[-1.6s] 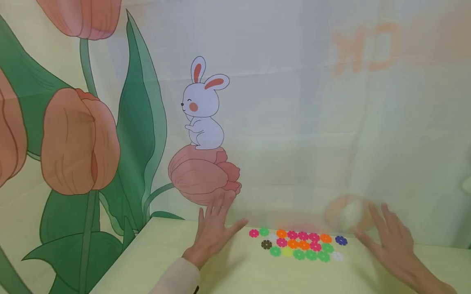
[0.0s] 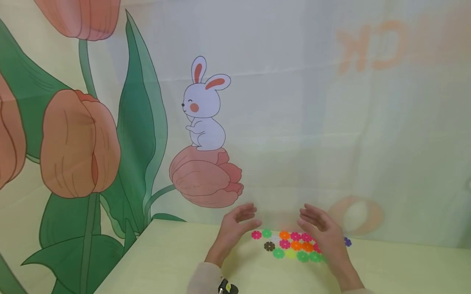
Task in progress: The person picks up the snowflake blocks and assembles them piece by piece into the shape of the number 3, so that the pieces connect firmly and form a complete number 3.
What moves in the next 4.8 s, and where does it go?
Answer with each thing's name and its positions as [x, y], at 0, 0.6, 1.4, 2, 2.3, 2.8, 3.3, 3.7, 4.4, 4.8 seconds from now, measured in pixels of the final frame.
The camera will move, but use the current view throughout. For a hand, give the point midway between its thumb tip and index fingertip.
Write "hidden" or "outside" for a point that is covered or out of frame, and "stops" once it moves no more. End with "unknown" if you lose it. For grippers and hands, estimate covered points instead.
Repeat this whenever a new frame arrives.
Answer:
brown snowflake block: [269, 246] [269, 246] [269, 246] [272, 247] [272, 249] [271, 250] [269, 253] [269, 252] [272, 257] [272, 258]
left hand: [256, 207] [258, 220] [264, 236] [269, 239] [268, 242] [267, 242] [266, 243] [267, 241] [268, 241] [269, 244]
right hand: [297, 206] [281, 225] [274, 240] [274, 244] [274, 244] [275, 245] [276, 241] [283, 237] [279, 243] [277, 244]

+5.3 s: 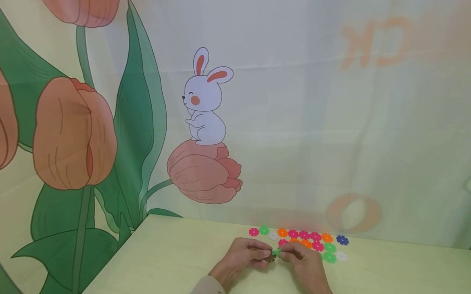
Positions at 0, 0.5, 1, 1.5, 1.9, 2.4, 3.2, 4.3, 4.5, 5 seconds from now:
brown snowflake block: [271, 256] [273, 255] [274, 256] [274, 256] [274, 256] [261, 243] [239, 226] [249, 230] [253, 232] [260, 236]
pink snowflake block: [254, 232] [254, 232] [254, 232] [254, 232] [254, 232] [254, 232] [254, 232] [263, 236] [265, 240] [266, 243]
left hand: [268, 242] [269, 240] [270, 241] [270, 242] [270, 242] [258, 230] [237, 214] [246, 219] [249, 220] [255, 224]
right hand: [276, 242] [276, 238] [275, 237] [275, 237] [274, 237] [272, 231] [251, 224] [261, 231] [263, 234] [265, 240]

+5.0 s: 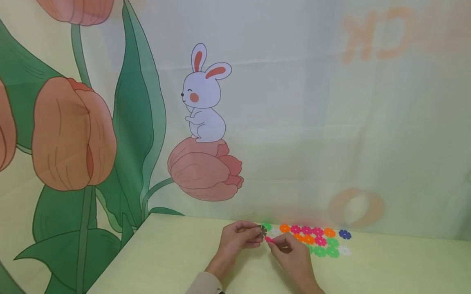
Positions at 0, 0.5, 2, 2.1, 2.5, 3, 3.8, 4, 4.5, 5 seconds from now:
brown snowflake block: [263, 232] [264, 232] [265, 236] [265, 236] [263, 235] [264, 238] [271, 246] stops
pink snowflake block: [269, 239] [269, 240] [270, 242] [270, 242] [267, 241] [266, 249] [269, 257] stops
pink snowflake block: hidden hidden hidden hidden hidden [285, 239] [285, 239] [285, 240] [284, 234] [282, 230]
left hand: [258, 221] [258, 222] [261, 227] [260, 227] [259, 225] [261, 227] [266, 234] stops
right hand: [267, 236] [269, 236] [267, 237] [266, 237] [265, 236] [280, 227] [280, 232] [280, 232] [281, 224] [279, 220]

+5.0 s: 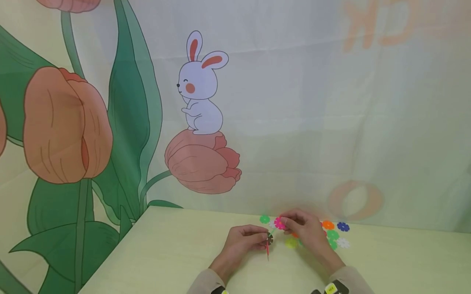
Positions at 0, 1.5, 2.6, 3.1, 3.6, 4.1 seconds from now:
brown snowflake block: [269, 238] [268, 240] [266, 252] [259, 244] [259, 248] [260, 250]
green snowflake block: [273, 231] hidden [266, 243] [256, 236] [259, 239] [260, 240]
pink snowflake block: [268, 251] [266, 252] [272, 263] [268, 253] [267, 258] [268, 261]
pink snowflake block: [280, 222] [276, 228] [269, 233] [256, 227] [258, 229] [260, 231]
left hand: [265, 227] [264, 228] [263, 224] [253, 220] [254, 221] [256, 224]
right hand: [277, 213] [272, 218] [269, 220] [266, 213] [261, 217] [263, 213]

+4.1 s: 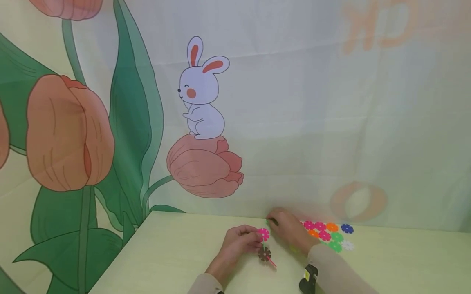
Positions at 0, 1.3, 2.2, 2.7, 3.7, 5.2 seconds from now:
brown snowflake block: [264, 254] [270, 261] [269, 263] [269, 265] [275, 265] [280, 267]
green snowflake block: [263, 244] [270, 251] [270, 253] [269, 255] [272, 255] [275, 257]
pink snowflake block: [272, 265] [278, 271] [276, 274] [275, 276] [285, 274] [290, 273]
pink snowflake block: [263, 234] [271, 241] [272, 243] [271, 244] [273, 245] [272, 248]
left hand: [259, 227] [267, 230] [267, 234] stops
right hand: [266, 216] [278, 225] [277, 229] [275, 230] [273, 227] [274, 226]

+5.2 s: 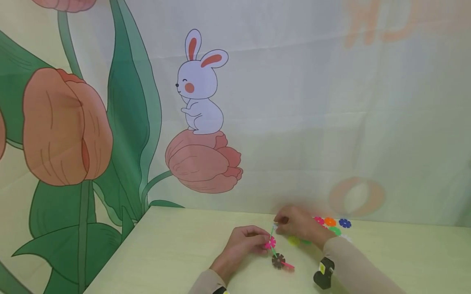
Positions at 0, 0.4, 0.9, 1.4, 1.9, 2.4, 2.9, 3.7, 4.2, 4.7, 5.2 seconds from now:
brown snowflake block: [278, 261] [278, 261] [278, 260] [278, 261] [277, 262] [277, 264] [276, 265] [276, 265] [275, 266] [286, 268] [284, 273]
green snowflake block: [273, 252] [273, 252] [273, 251] [274, 252] [273, 252] [273, 255] [273, 256] [273, 255] [271, 256] [278, 261] [276, 266]
pink snowflake block: [288, 267] [289, 268] [288, 268] [288, 268] [287, 269] [287, 272] [286, 272] [287, 272] [284, 273] [297, 270] [295, 275]
pink snowflake block: [270, 243] [270, 243] [270, 243] [270, 243] [270, 243] [270, 246] [270, 247] [270, 246] [269, 247] [273, 251] [269, 257]
green snowflake block: [272, 232] [273, 232] [273, 233] [273, 233] [273, 233] [273, 236] [274, 236] [272, 236] [271, 237] [273, 241] [269, 246]
white snowflake block: [277, 225] [277, 225] [277, 225] [278, 226] [277, 222] [279, 225] [279, 226] [274, 227] [273, 228] [273, 232] [271, 236]

